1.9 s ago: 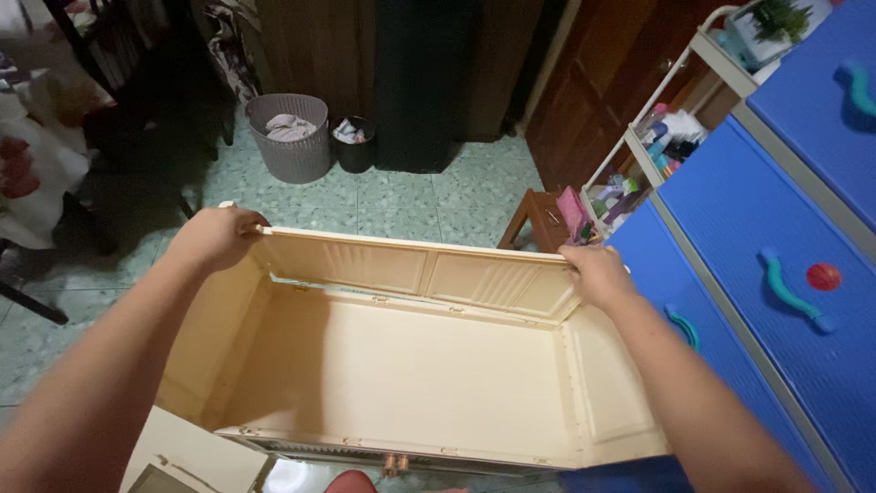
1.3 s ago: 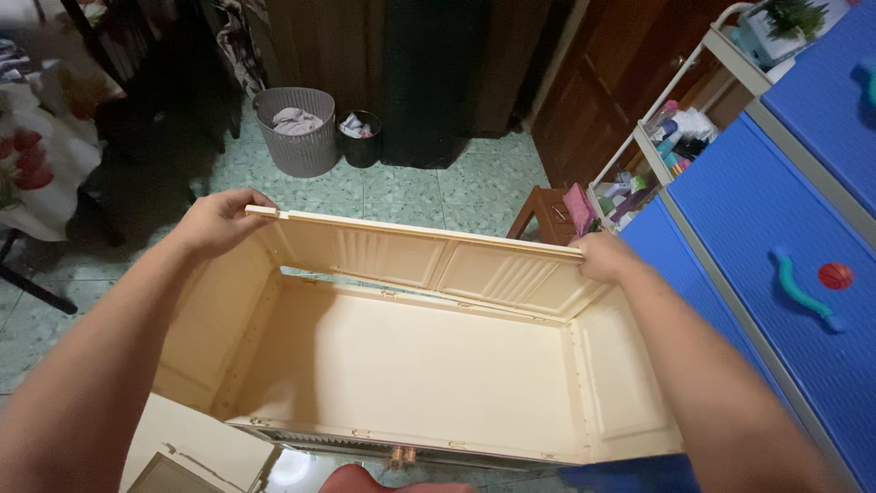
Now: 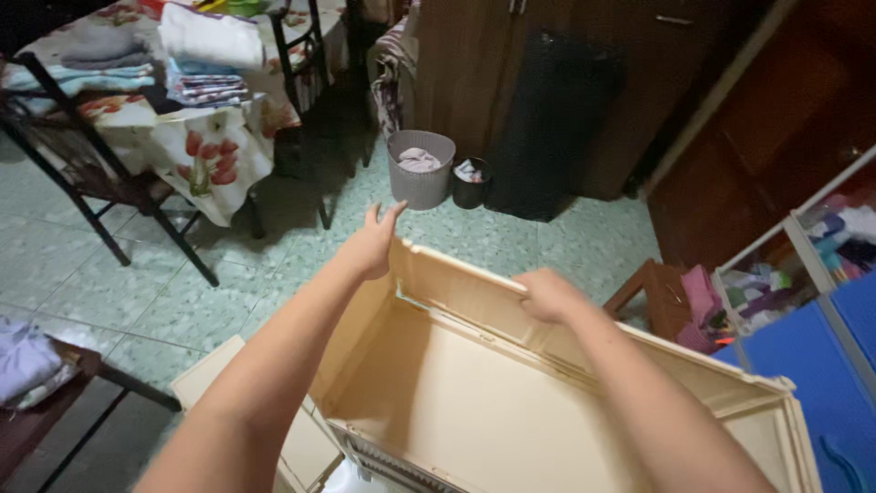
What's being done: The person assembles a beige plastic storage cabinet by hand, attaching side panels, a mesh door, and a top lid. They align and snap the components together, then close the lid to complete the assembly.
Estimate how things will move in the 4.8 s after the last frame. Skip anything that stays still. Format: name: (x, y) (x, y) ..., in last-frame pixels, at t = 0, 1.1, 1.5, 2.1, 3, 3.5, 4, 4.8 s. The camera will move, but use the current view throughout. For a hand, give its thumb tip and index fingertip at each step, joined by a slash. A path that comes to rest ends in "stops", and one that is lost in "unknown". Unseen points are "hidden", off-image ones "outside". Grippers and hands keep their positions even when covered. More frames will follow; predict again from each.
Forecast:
beige embossed plastic back panel: (537, 322) (537, 323) (533, 316) (525, 325) (530, 327) (529, 331) (525, 334) (556, 344)
left hand: (382, 256)/(403, 210) (401, 254)/(409, 236) (404, 259)/(415, 240) (400, 251)/(397, 251) (405, 257)/(406, 258) (399, 260)/(406, 258) (398, 257)/(397, 258) (408, 250)/(413, 229)
right hand: (526, 302)/(508, 288) (525, 301)/(514, 291) (525, 299)/(509, 289) (624, 356)/(611, 334) (675, 368)/(664, 362) (678, 367)/(665, 359) (667, 375)/(650, 365) (487, 304)/(491, 270)

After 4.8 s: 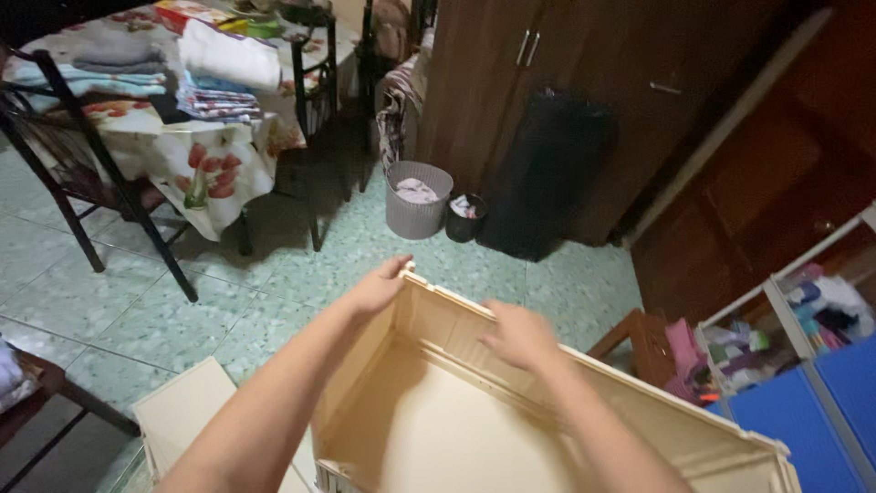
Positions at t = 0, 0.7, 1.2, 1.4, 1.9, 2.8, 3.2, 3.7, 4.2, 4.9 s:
beige embossed plastic back panel: (547, 382) (550, 374) (543, 367) (548, 367) (552, 370) (547, 370) (545, 371) (542, 369) (565, 396) (502, 360)
left hand: (405, 279)/(411, 258) (412, 279)/(416, 261) (413, 285)/(416, 287) (410, 284)/(414, 289) (409, 287)/(415, 287) (397, 290)/(419, 301) (392, 300)/(404, 305) (406, 318)/(411, 317) (439, 271)/(442, 260) (655, 420)/(660, 393)
right hand: (482, 338)/(487, 305) (429, 292)/(439, 288) (424, 292)/(445, 288) (424, 292)/(445, 287) (419, 287)/(443, 287) (410, 336)/(414, 334) (416, 325)/(411, 330) (411, 329)/(413, 328) (446, 357)/(451, 351) (677, 426)/(698, 403)

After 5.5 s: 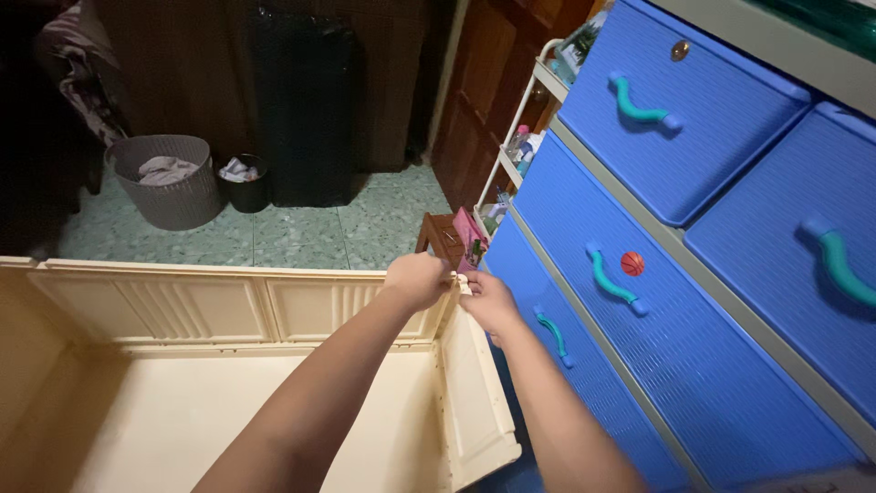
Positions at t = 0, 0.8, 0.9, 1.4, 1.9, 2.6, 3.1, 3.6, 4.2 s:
beige embossed plastic back panel: (268, 310) (289, 306) (274, 310) (287, 294) (289, 298) (297, 298) (287, 301) stops
left hand: (447, 287)/(441, 279) (445, 340)/(447, 321) (444, 340)/(444, 317) (446, 350)/(442, 316) (443, 346)/(446, 317) (451, 290)/(453, 263) (448, 287)/(446, 279) stops
right hand: (460, 298)/(455, 279) (477, 306)/(461, 313) (476, 303)/(458, 309) (467, 295)/(451, 300) (469, 299)/(454, 304) (475, 280)/(461, 279) (475, 280)/(461, 278) (472, 283)/(461, 275) (480, 278)/(459, 283)

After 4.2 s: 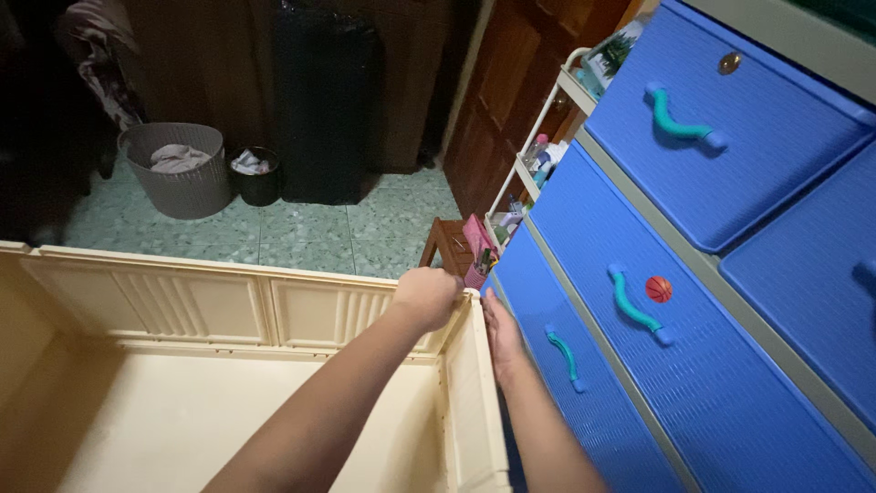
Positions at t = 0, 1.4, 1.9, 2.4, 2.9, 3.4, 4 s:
beige embossed plastic back panel: (268, 311) (265, 313) (275, 309) (273, 307) (287, 302) (286, 302) (216, 371)
left hand: (447, 303)/(450, 298) (450, 305)/(445, 303) (438, 354)/(437, 346) (443, 383)/(436, 341) (451, 371)/(448, 348) (446, 296)/(457, 281) outside/(262, 458)
right hand: (483, 297)/(461, 300) (476, 303)/(467, 299) (488, 325)/(464, 330) (478, 327)/(461, 330) (471, 326)/(459, 330) (479, 304)/(471, 300) (282, 413)/(281, 395)

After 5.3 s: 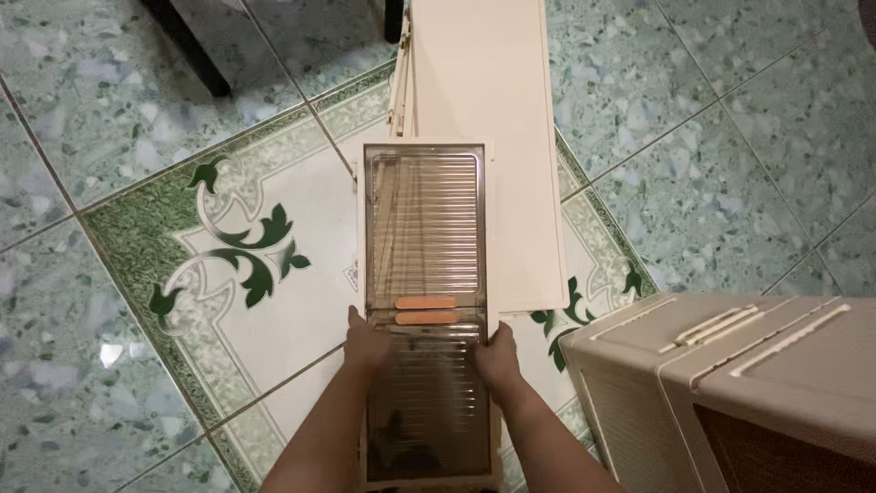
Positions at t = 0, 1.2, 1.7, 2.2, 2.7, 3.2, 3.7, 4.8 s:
left hand: (390, 331)/(352, 310) outside outside unknown

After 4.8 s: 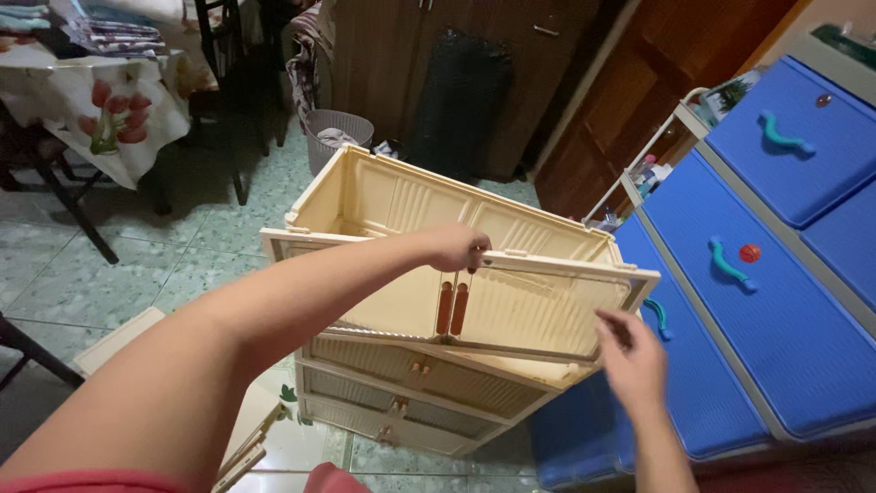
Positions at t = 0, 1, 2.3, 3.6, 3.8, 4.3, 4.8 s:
translucent ribbed door panel with orange handles: (452, 304) (433, 326) (455, 278) (462, 318) (449, 317) (439, 320) (434, 321)
left hand: (478, 263)/(480, 257) (333, 270)/(347, 250) (403, 293)/(418, 291) (269, 248)/(271, 211) (292, 256)/(301, 206) (343, 263)/(335, 249) (343, 257)/(336, 239)
right hand: (598, 329)/(599, 313) (516, 308)/(521, 294) (530, 241)/(525, 231) (463, 281)/(467, 279) (441, 283)/(455, 277) (468, 305)/(467, 279) (563, 340)/(556, 329)

